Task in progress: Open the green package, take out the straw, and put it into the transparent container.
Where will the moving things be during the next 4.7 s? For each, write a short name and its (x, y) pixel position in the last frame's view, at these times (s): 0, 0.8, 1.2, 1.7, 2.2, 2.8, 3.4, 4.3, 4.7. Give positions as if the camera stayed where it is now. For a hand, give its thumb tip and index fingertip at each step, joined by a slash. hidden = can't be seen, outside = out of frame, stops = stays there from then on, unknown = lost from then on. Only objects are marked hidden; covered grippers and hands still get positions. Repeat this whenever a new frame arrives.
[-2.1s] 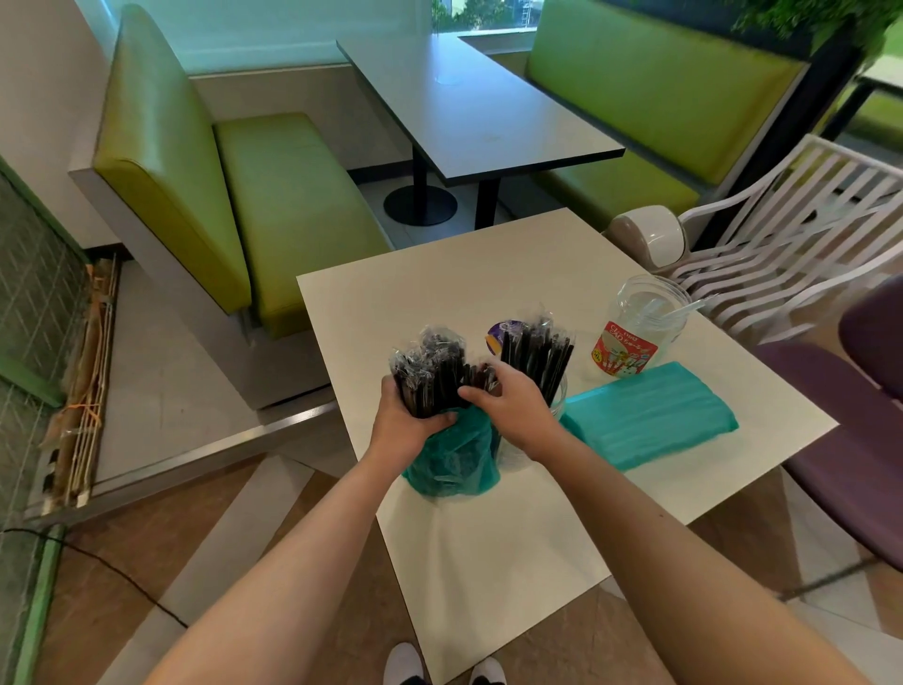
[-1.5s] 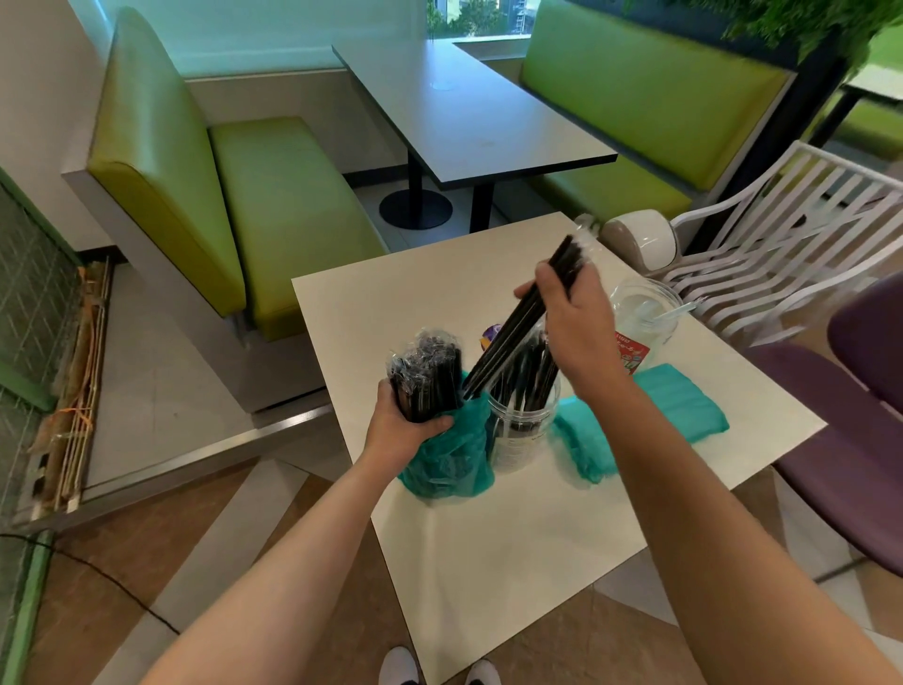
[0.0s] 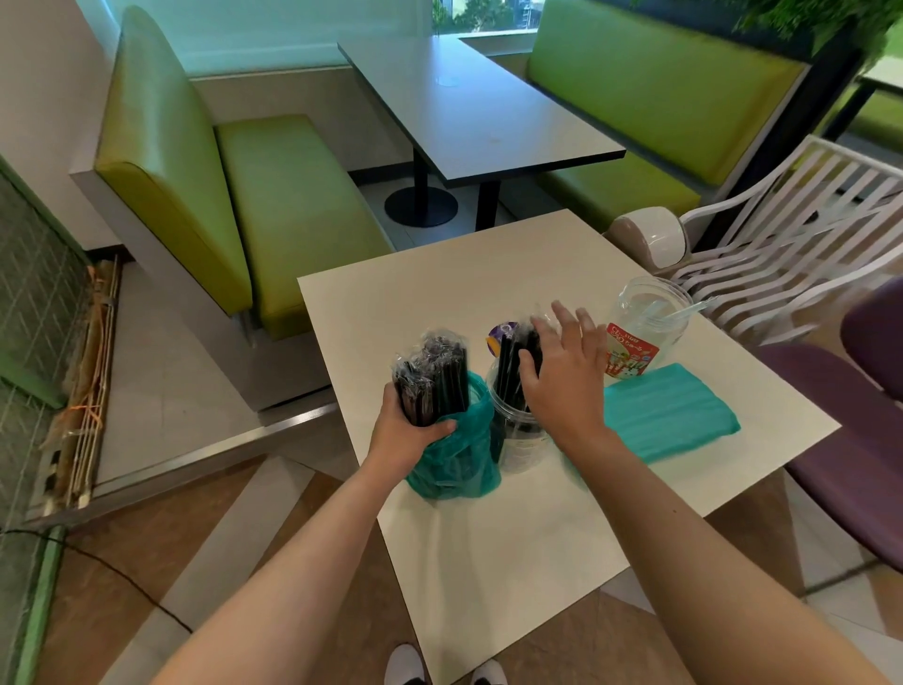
small bunch of black straws: hidden (471, 384) (480, 386) (485, 378) (484, 385) (502, 371) (565, 286) (511, 360) hidden
right hand: (528, 348)/(539, 315) (457, 385)/(465, 380) (459, 387)/(463, 383) (474, 365)/(468, 360) (471, 380)/(464, 378) (496, 333)/(492, 352) (592, 203)/(590, 217) (495, 330)/(500, 312) (488, 343)/(488, 322)

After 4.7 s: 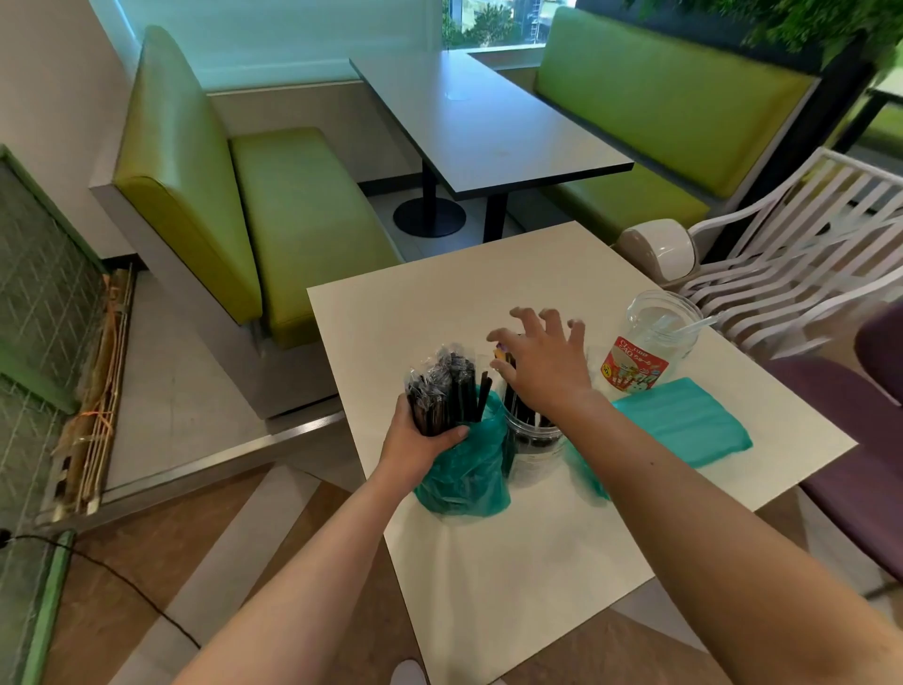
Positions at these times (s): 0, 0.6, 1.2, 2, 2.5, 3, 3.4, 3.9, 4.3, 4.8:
small bunch of black straws: hidden hidden (475, 392) (488, 392) (506, 372) (574, 308) (530, 365) (519, 381) hidden hidden
right hand: (496, 357)/(495, 335) (519, 348)/(526, 331) (468, 399)/(477, 354) (473, 374)/(477, 369) (498, 337)/(500, 346) (602, 246)/(605, 250) (517, 342)/(530, 311) (513, 364)/(511, 349) (492, 378)/(487, 357) (472, 393)/(474, 393)

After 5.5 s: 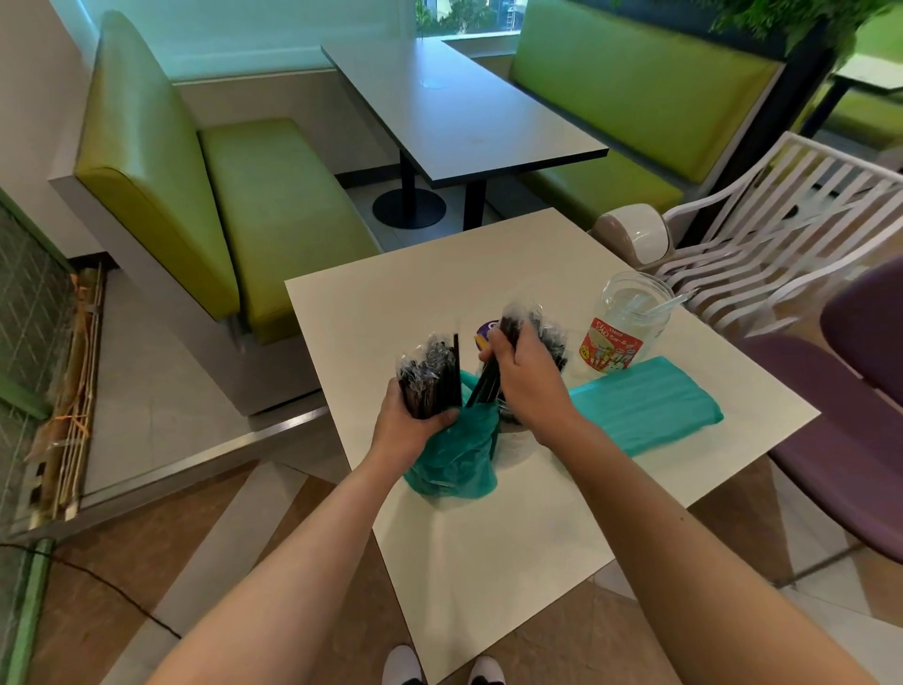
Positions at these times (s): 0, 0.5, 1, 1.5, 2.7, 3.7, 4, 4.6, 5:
small bunch of black straws: (497, 360) (527, 324) (546, 310) (545, 349) hidden hidden hidden hidden hidden
small bunch of black straws: hidden hidden hidden hidden hidden hidden (468, 385) (476, 394) (486, 400)
left hand: (462, 409)/(422, 376) (462, 409)/(429, 376) (460, 407)/(426, 373) (461, 406)/(426, 374) (456, 405)/(422, 375) (451, 415)/(426, 388) (450, 416)/(428, 387) (458, 415)/(439, 392) (456, 414)/(431, 391)
right hand: (493, 325)/(491, 342) (549, 258)/(546, 268) (582, 235)/(575, 247) (537, 316)/(550, 315) (494, 318)/(511, 297) (460, 399)/(478, 359) (446, 392)/(458, 379) (454, 400)/(460, 378) (462, 396)/(474, 396)

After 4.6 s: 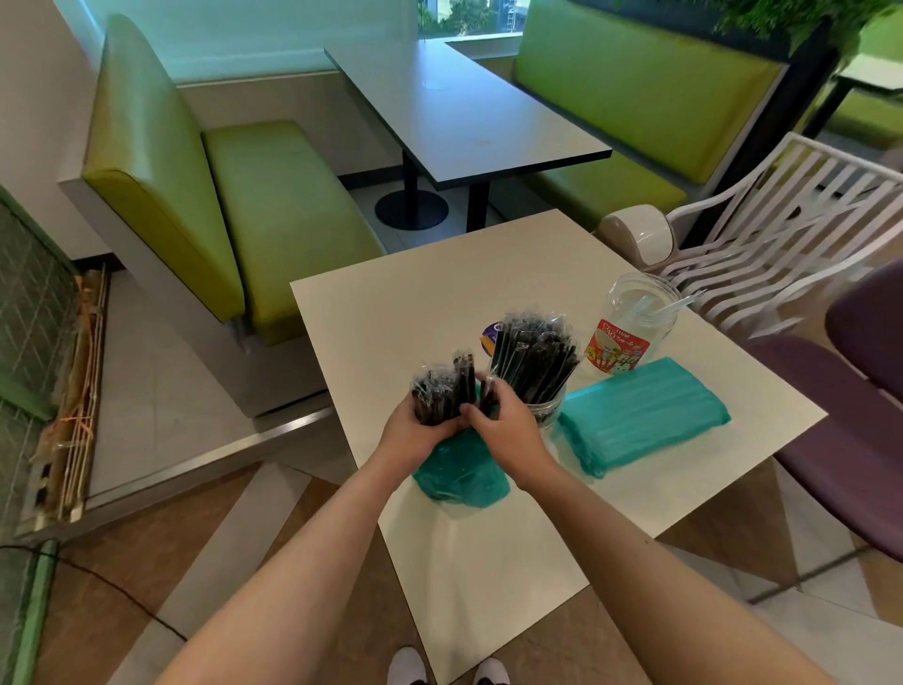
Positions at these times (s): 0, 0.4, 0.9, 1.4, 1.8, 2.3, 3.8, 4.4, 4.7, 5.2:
green plastic bag: (461, 469) (462, 468) (464, 461) (464, 457) stops
small bunch of black straws: (485, 395) (496, 401) (562, 325) (547, 353) hidden hidden hidden hidden hidden hidden
small bunch of black straws: hidden hidden hidden hidden hidden hidden (512, 358) (545, 317) (522, 344) (512, 361)
left hand: (468, 417)/(448, 393) (465, 416)/(440, 392) (468, 412)/(441, 386) (466, 411)/(438, 386) (465, 411)/(438, 386) (467, 412)/(437, 388) (468, 408)/(436, 379) stops
right hand: (464, 402)/(469, 380) (471, 398)/(484, 398) (586, 265)/(587, 268) (534, 330)/(553, 325) (546, 371)/(570, 323) (523, 381)/(527, 352) (513, 314)/(513, 316) (549, 259)/(565, 248) (508, 315)/(519, 300) (501, 320)/(499, 314)

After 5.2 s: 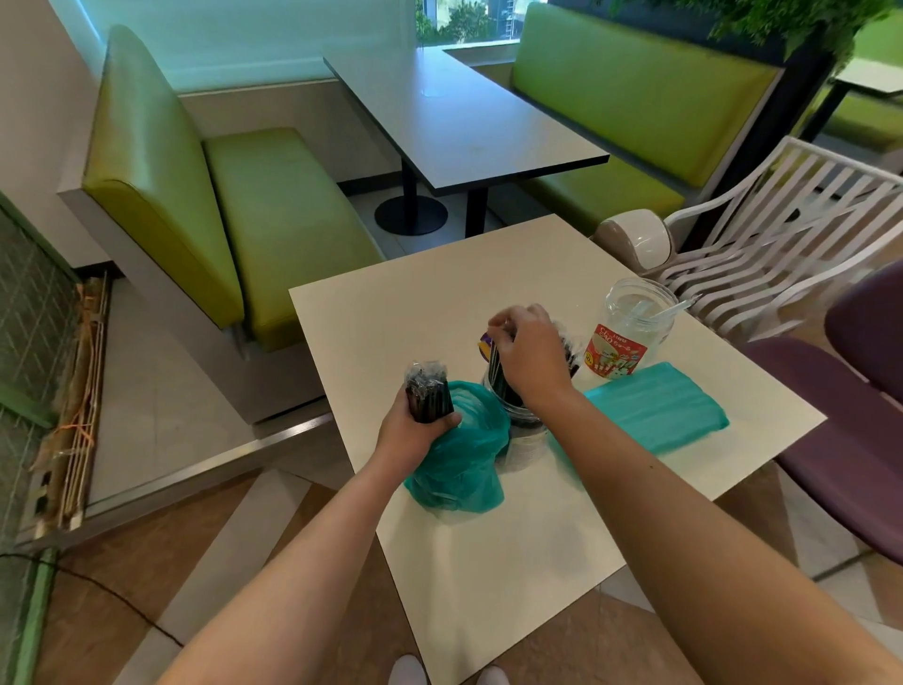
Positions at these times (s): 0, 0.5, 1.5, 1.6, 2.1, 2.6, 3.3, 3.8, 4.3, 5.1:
small bunch of black straws: hidden hidden (465, 397) (469, 398) (482, 401) (529, 341) (513, 360) (509, 367) hidden hidden
right hand: (496, 327)/(495, 320) (485, 353)/(480, 342) (444, 401)/(459, 388) (447, 401)/(461, 383) (460, 389)/(468, 390) (545, 278)/(549, 284) (502, 344)/(509, 344) (497, 355)/(498, 354) (498, 363)/(497, 339) (479, 392)/(473, 376)

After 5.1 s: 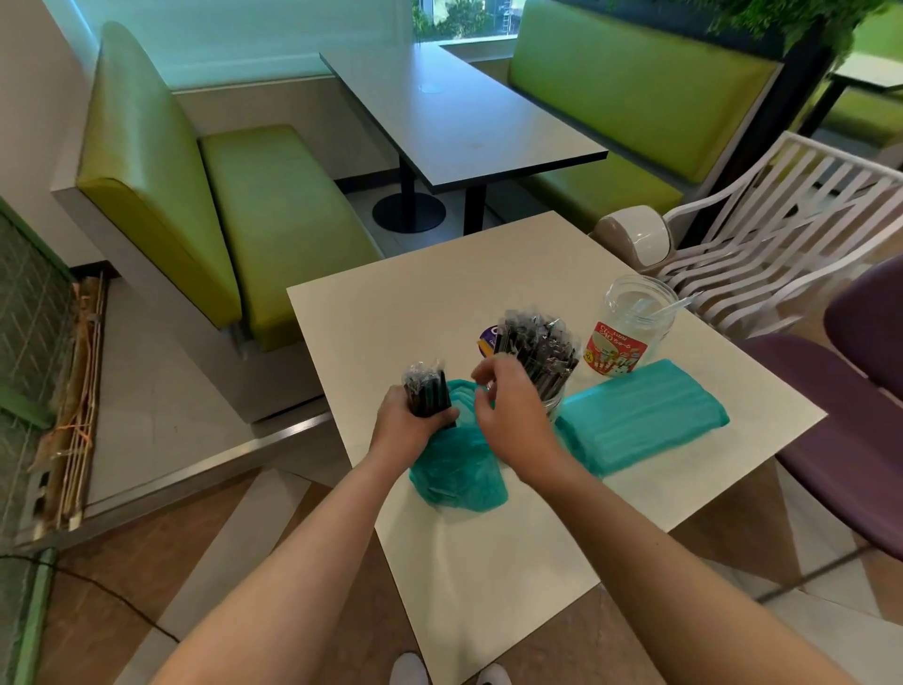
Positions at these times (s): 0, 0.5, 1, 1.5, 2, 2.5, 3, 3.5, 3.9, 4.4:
small bunch of black straws: hidden (450, 394) (465, 399) (494, 376) (554, 300) (517, 349) hidden hidden hidden hidden
left hand: (462, 409)/(431, 391) (461, 423)/(436, 383) (447, 406)/(437, 394) (455, 397)/(445, 383) (457, 395)/(448, 379) (458, 397)/(446, 382) (456, 395)/(443, 381) (455, 397)/(447, 383) (456, 397)/(432, 387) (455, 395)/(437, 386)
right hand: (479, 391)/(473, 375) (440, 407)/(441, 389) (449, 404)/(455, 383) (483, 341)/(484, 342) (556, 251)/(562, 246) (504, 338)/(512, 283) (496, 354)/(510, 322) (524, 332)/(528, 313) (519, 347)/(528, 321) (466, 420)/(471, 402)

